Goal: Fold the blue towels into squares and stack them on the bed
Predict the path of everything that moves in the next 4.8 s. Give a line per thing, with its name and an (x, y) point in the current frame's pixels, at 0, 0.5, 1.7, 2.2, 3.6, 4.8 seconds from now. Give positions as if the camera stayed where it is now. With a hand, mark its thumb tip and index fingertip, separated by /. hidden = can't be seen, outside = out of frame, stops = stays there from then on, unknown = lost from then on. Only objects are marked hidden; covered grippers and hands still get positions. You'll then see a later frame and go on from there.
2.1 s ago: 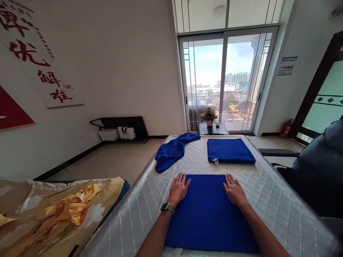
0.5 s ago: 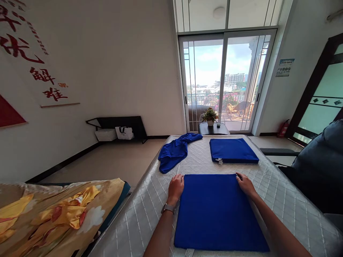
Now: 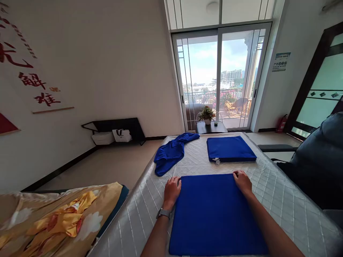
left hand: (180, 180)/(182, 178) (180, 179)/(182, 177) (218, 183)/(213, 175) (191, 183)/(187, 176) (217, 187)/(211, 177) (193, 199)/(185, 188)
right hand: (235, 173)/(233, 173) (232, 175)/(229, 172) (227, 180)/(229, 172) (227, 181)/(229, 172) (229, 188)/(230, 179) (228, 189)/(230, 179)

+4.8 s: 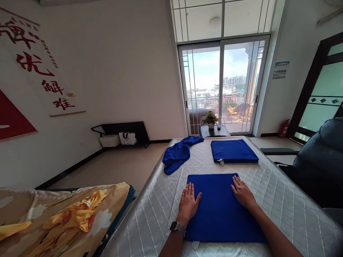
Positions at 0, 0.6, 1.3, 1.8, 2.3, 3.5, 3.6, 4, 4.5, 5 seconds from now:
left hand: (200, 193)/(193, 184) (200, 194)/(192, 184) (200, 193)/(193, 184) (200, 193)/(193, 184) (201, 193)/(193, 184) (205, 210)/(197, 196) (220, 212)/(214, 196) (234, 221)/(228, 202) (207, 226)/(197, 207) (238, 239)/(231, 214)
right hand: (232, 186)/(233, 178) (232, 186)/(232, 178) (233, 185)/(233, 178) (233, 185)/(233, 178) (234, 186)/(233, 178) (239, 208)/(238, 196) (240, 213)/(240, 199) (243, 216)/(241, 202) (244, 222)/(243, 207) (245, 227)/(245, 211)

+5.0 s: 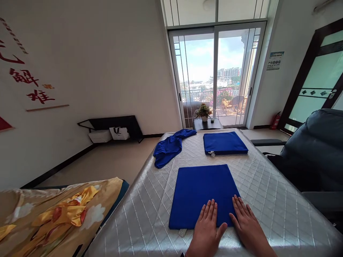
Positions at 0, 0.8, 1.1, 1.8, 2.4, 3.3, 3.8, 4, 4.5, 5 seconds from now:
left hand: (223, 226)/(217, 204) (220, 206)/(216, 190) (223, 193)/(219, 180) (188, 190)/(181, 181) (217, 180)/(212, 171) (189, 172)/(183, 167) (224, 178)/(220, 169) (204, 176)/(199, 169) (189, 177)/(182, 170) (197, 174)/(190, 168)
right hand: (230, 215)/(231, 200) (225, 189)/(225, 178) (225, 189)/(225, 179) (220, 177)/(222, 169) (220, 173)/(222, 165) (220, 172)/(222, 165) (221, 173)/(221, 165) (220, 172)/(222, 165) (221, 174)/(222, 166) (221, 178)/(223, 170)

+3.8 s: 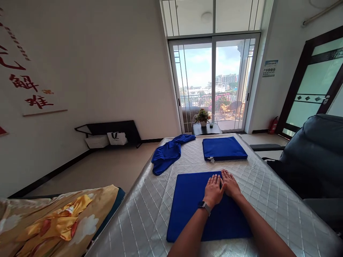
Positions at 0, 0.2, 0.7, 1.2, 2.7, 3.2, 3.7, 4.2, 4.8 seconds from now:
left hand: (225, 185)/(220, 176) (204, 184)/(198, 176) (188, 184)/(181, 177) (196, 182)/(189, 175) (210, 177)/(206, 171) (195, 180)/(191, 173) (190, 180)/(185, 174) (212, 184)/(207, 175) (190, 188)/(183, 180)

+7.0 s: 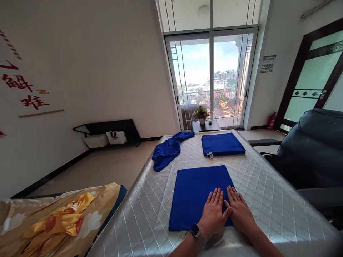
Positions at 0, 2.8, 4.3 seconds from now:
blue towel: (204, 196) (233, 195) (221, 141)
left hand: (227, 208)/(223, 191) (177, 177)/(178, 172) (205, 151)/(206, 151)
right hand: (226, 203)/(225, 190) (291, 178)/(281, 167) (241, 149)/(239, 148)

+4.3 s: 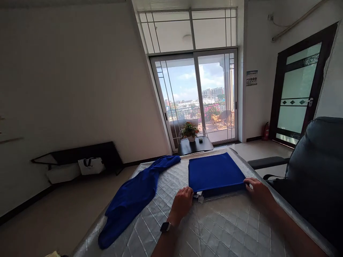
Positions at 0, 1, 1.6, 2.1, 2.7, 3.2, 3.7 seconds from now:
blue towel: (134, 198) (133, 198) (129, 200) (134, 198) (95, 198) outside outside
left hand: (192, 193)/(193, 194) (154, 201)/(151, 197) (134, 193)/(137, 193) (116, 196)/(115, 195) (76, 213)/(53, 222) outside unknown
right hand: (247, 185)/(243, 182) (237, 194)/(234, 180) (238, 194)/(235, 181) (238, 193)/(235, 181) (238, 193)/(234, 181) (225, 231)/(215, 224) unknown

